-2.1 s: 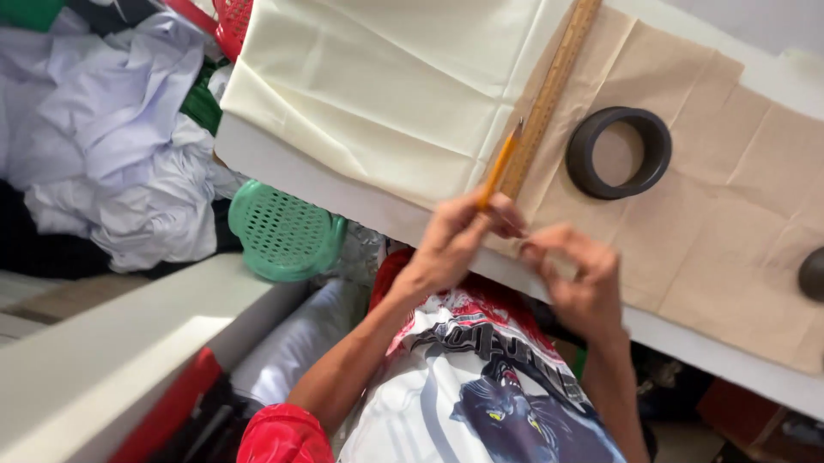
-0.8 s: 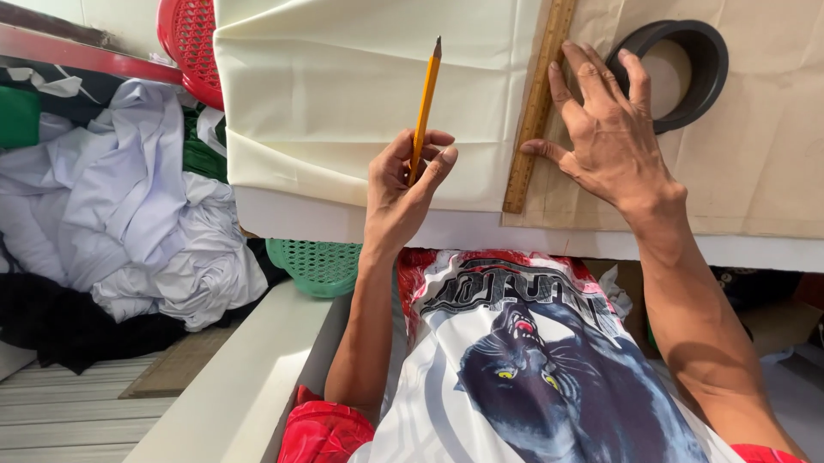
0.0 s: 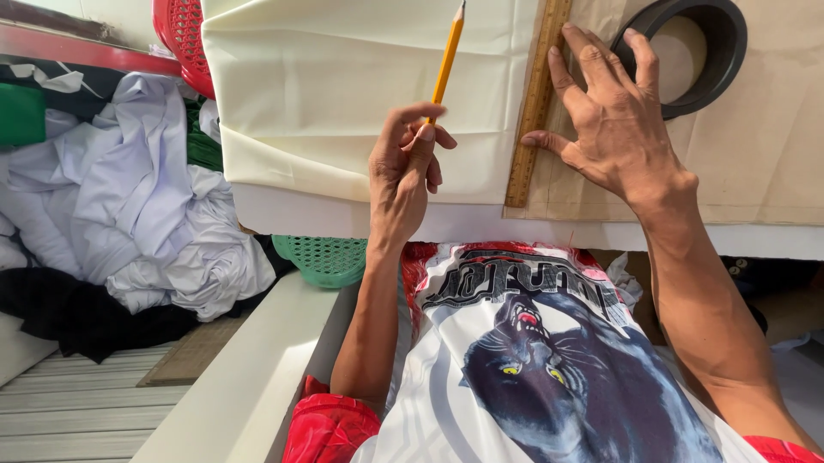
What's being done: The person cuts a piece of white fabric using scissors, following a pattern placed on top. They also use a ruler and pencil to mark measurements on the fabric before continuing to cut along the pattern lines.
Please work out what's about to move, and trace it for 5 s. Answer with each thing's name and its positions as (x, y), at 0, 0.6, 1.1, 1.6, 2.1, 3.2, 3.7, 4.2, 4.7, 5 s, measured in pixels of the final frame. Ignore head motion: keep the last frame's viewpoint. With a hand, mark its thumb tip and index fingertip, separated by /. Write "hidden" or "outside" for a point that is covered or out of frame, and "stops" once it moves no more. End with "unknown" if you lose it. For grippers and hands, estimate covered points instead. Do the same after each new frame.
yellow pencil: (445, 71) (445, 99) (442, 106) (443, 100) (441, 104) (462, 113) (460, 120) (461, 122) (485, 77) (497, 71)
wooden ruler: (538, 98) (543, 94) (541, 100) (550, 92) (567, 93) (559, 104) (551, 128) (550, 130) (556, 113) (560, 99)
left hand: (427, 127)/(442, 117) (447, 134)/(460, 104) (447, 138)/(459, 110) (451, 136)/(461, 110) (454, 140)/(461, 114) (479, 150)/(482, 123) (478, 156)/(480, 128) (478, 156)/(480, 131) (527, 131)/(506, 73) (537, 143)/(514, 64)
right hand: (519, 138)/(556, 53) (519, 141)/(556, 55) (518, 143)/(553, 53) (526, 144)/(561, 63) (550, 140)/(579, 64) (539, 149)/(565, 67) (537, 149)/(560, 65) (537, 149)/(559, 67) (537, 150)/(563, 59) (581, 118)/(536, 61)

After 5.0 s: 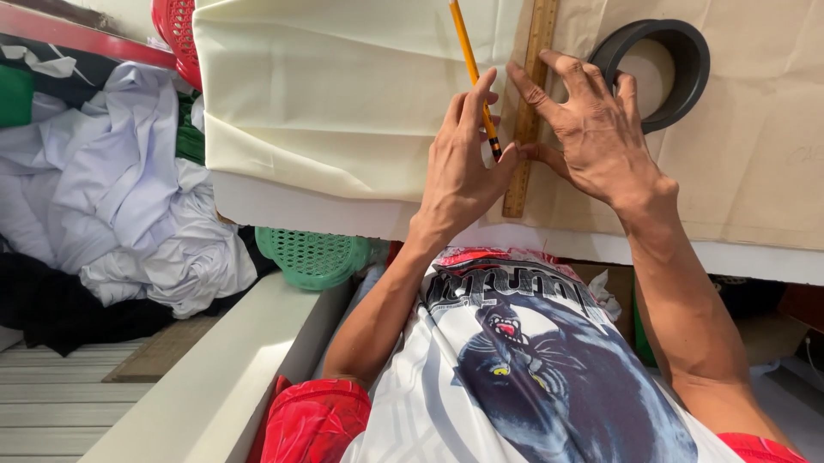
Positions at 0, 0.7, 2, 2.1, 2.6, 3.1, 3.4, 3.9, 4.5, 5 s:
yellow pencil: (474, 75) (491, 72) (473, 66) (475, 64) (482, 65) (481, 66) (486, 69) (496, 71) (497, 11) (509, 16)
left hand: (511, 147)/(490, 69) (496, 135)/(509, 60) (502, 91)/(499, 57) (503, 93)/(498, 59) (507, 100)/(504, 62) (499, 108)/(503, 68) (500, 114)/(506, 68) (509, 120)/(519, 74) (505, 14)/outside (519, 3)/(505, 19)
right hand: (554, 127)/(512, 68) (536, 149)/(530, 75) (519, 153)/(542, 72) (519, 153)/(541, 72) (519, 155)/(535, 67) (521, 152)/(536, 71) (519, 152)/(536, 70) (517, 140)/(513, 70) (539, 150)/(524, 71) (531, 151)/(525, 79)

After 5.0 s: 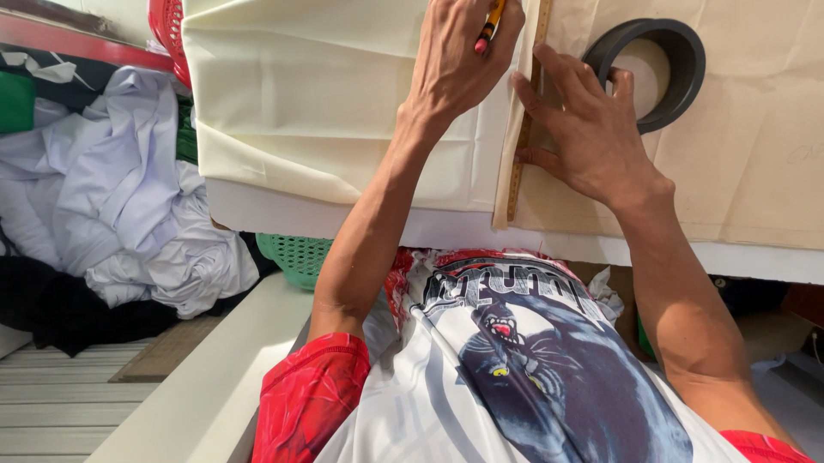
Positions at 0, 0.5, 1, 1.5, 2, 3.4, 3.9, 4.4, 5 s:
yellow pencil: (494, 15) (492, 70) (490, 119) (464, 102) (481, 110) (486, 4) (491, 7) (477, 147) (352, 210)
wooden ruler: (528, 108) (524, 123) (520, 129) (522, 128) (522, 135) (530, 84) (527, 96) (526, 102) (521, 90)
right hand: (523, 151)/(514, 78) (527, 153)/(525, 85) (517, 151)/(515, 76) (523, 149)/(518, 72) (519, 147)/(525, 69) (528, 144)/(528, 68) (526, 147)/(524, 71) (510, 148)/(524, 66) (504, 154)/(522, 57)

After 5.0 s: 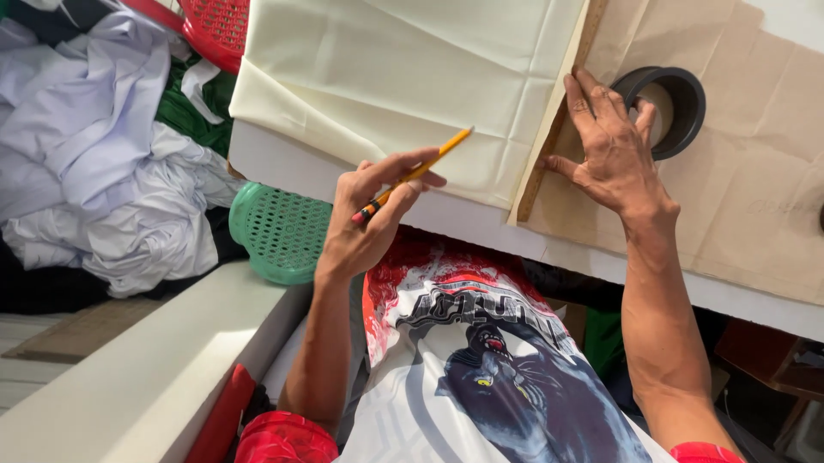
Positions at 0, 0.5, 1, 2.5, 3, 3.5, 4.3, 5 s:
yellow pencil: (415, 174) (468, 173) (528, 174) outside outside outside outside outside
wooden ruler: (561, 109) (554, 95) (531, 95) outside outside outside outside outside
left hand: (419, 185)/(441, 162) (480, 179)/(504, 149) (552, 173)/(584, 146) outside outside outside outside (789, 123)/(795, 93)
right hand: (535, 163)/(567, 82) (493, 191)/(509, 175) (496, 198)/(516, 194) outside outside outside outside outside

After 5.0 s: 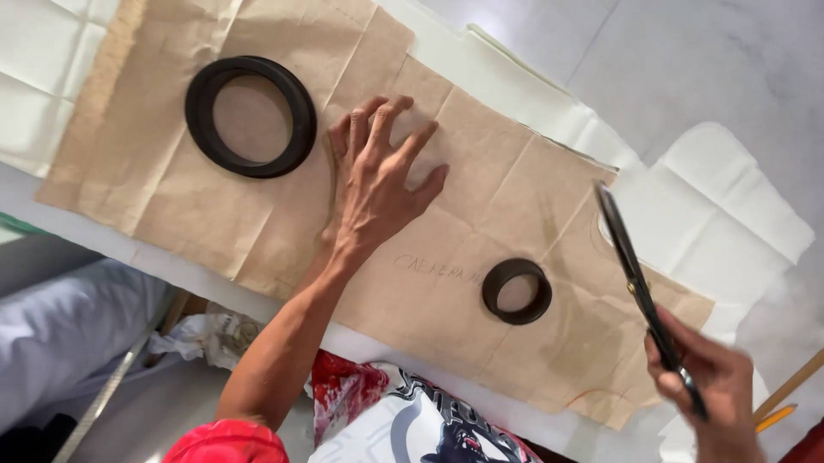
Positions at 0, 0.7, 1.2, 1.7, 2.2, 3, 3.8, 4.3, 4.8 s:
black tailor's scissors: (642, 293) (647, 199) (618, 186) (613, 186) (602, 178) (580, 167) (563, 162) stops
left hand: (441, 164)/(432, 127) (445, 156)/(441, 120) (443, 160)/(449, 113) (439, 165)/(446, 112) (437, 170)/(431, 97) (436, 173)/(418, 89) (433, 174)/(415, 88) (435, 171)/(401, 66) (433, 168)/(400, 67)
right hand: (654, 379)/(662, 311) (723, 255)/(667, 199) (664, 240)/(630, 176) (660, 242)/(627, 177) (649, 236)/(615, 170) (623, 224)/(594, 160) (608, 224)/(579, 157) (607, 220)/(576, 152) (611, 217)/(581, 151)

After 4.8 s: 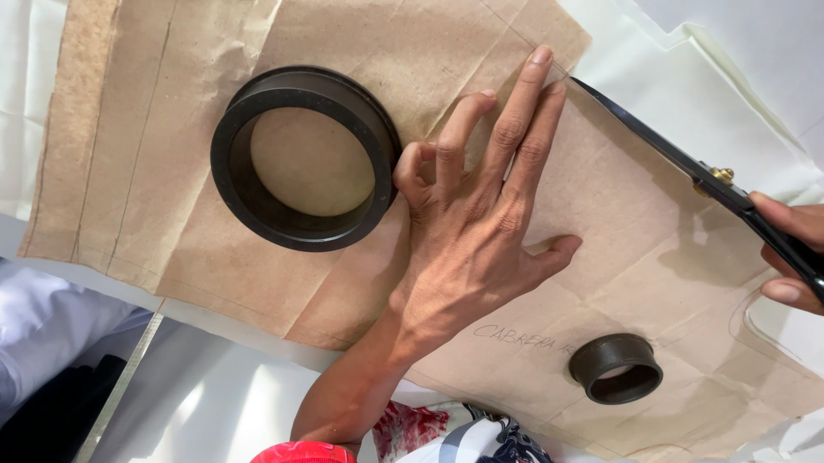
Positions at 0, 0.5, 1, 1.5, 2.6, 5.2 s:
black tailor's scissors: (716, 185) (720, 182) (720, 184) (714, 182) (574, 382) hidden
white fabric: (682, 96) (682, 96) (682, 96) (682, 96) (691, 85) (674, 145)
left hand: (560, 232)/(554, 90) (559, 233)/(556, 92) (555, 224)/(553, 91) (566, 223)/(553, 87) (651, 68)/(606, 7) (655, 95)/(681, 51)
right hand: (762, 287)/(751, 193) (764, 286)/(755, 189) (763, 284)/(755, 193) (759, 285)/(756, 193) (533, 452)/(577, 400) unknown

